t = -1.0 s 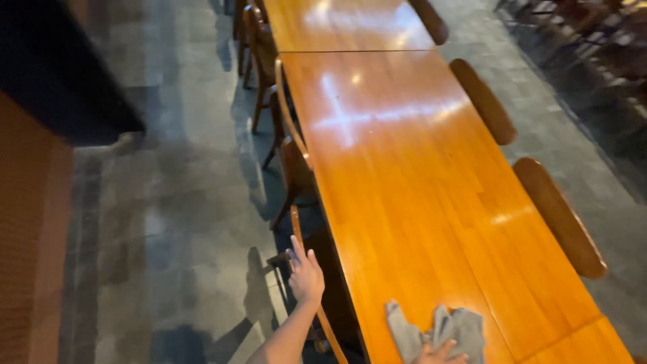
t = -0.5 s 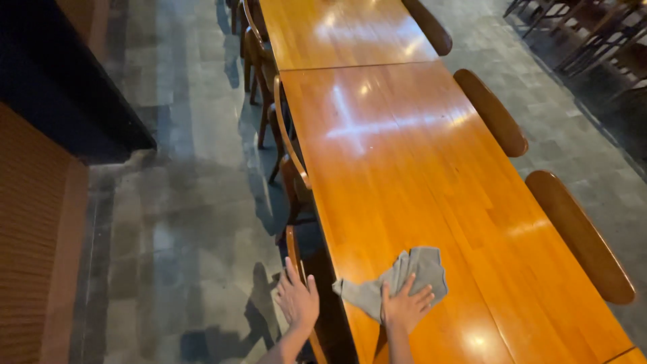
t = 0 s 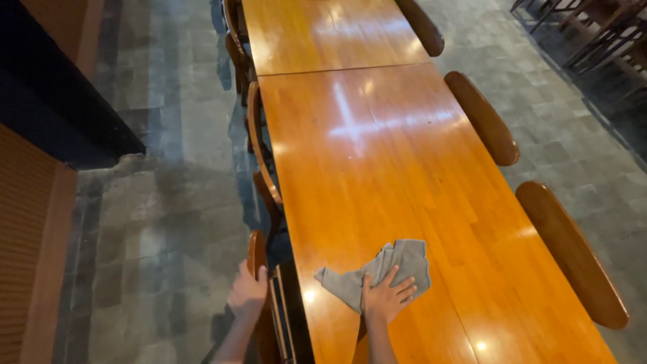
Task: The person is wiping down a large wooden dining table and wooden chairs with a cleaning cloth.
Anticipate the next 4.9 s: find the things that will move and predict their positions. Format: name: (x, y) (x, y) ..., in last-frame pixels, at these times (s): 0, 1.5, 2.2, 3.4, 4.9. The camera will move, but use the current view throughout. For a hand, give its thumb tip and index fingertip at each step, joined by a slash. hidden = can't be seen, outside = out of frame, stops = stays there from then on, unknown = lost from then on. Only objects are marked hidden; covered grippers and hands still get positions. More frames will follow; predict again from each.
gray cleaning cloth: (382, 275) (385, 212) (423, 257) (470, 247) (484, 353)
wooden chair with curved backrest: (266, 305) (229, 281) (247, 309) (241, 264) (272, 362)
left hand: (264, 269)/(242, 256) (233, 229)/(229, 230) (229, 231)/(224, 233) (323, 236)/(309, 214) (276, 287)/(243, 268)
right hand: (367, 274)/(399, 266) (384, 223)/(392, 205) (393, 259)/(410, 242) (453, 242)/(485, 247) (467, 354)/(502, 359)

